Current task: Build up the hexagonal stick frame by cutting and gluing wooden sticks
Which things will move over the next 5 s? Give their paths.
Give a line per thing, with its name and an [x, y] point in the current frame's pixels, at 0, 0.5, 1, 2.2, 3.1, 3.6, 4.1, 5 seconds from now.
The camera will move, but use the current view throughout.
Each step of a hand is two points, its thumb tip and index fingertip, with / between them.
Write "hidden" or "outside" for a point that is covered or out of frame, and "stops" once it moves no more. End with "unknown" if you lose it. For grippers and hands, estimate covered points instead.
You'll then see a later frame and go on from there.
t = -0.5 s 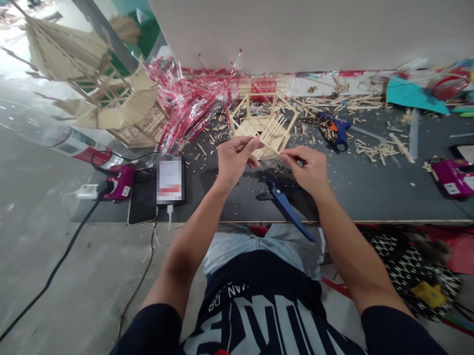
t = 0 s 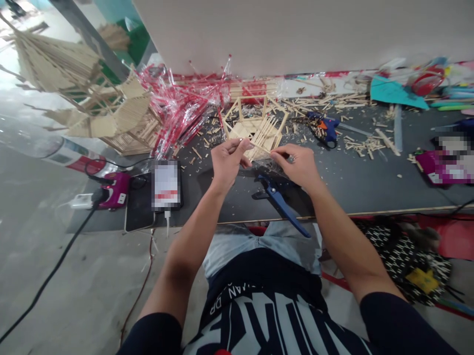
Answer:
thin wooden stick: [261, 148] [250, 140] [250, 142] [256, 155] [259, 156] [260, 156] stops
left hand: [252, 137]/[250, 145] [236, 131]/[236, 140] [234, 135]/[238, 141] [242, 158]/[241, 155] [253, 162]/[256, 162] [252, 162]/[254, 163] [251, 160]/[255, 161] [248, 158]/[256, 161]
right hand: [272, 154]/[269, 158] [263, 146]/[256, 146] [263, 147]/[258, 148] [270, 155]/[264, 159] [267, 161]/[259, 162] [267, 162]/[258, 162] [281, 155]/[278, 148] unknown

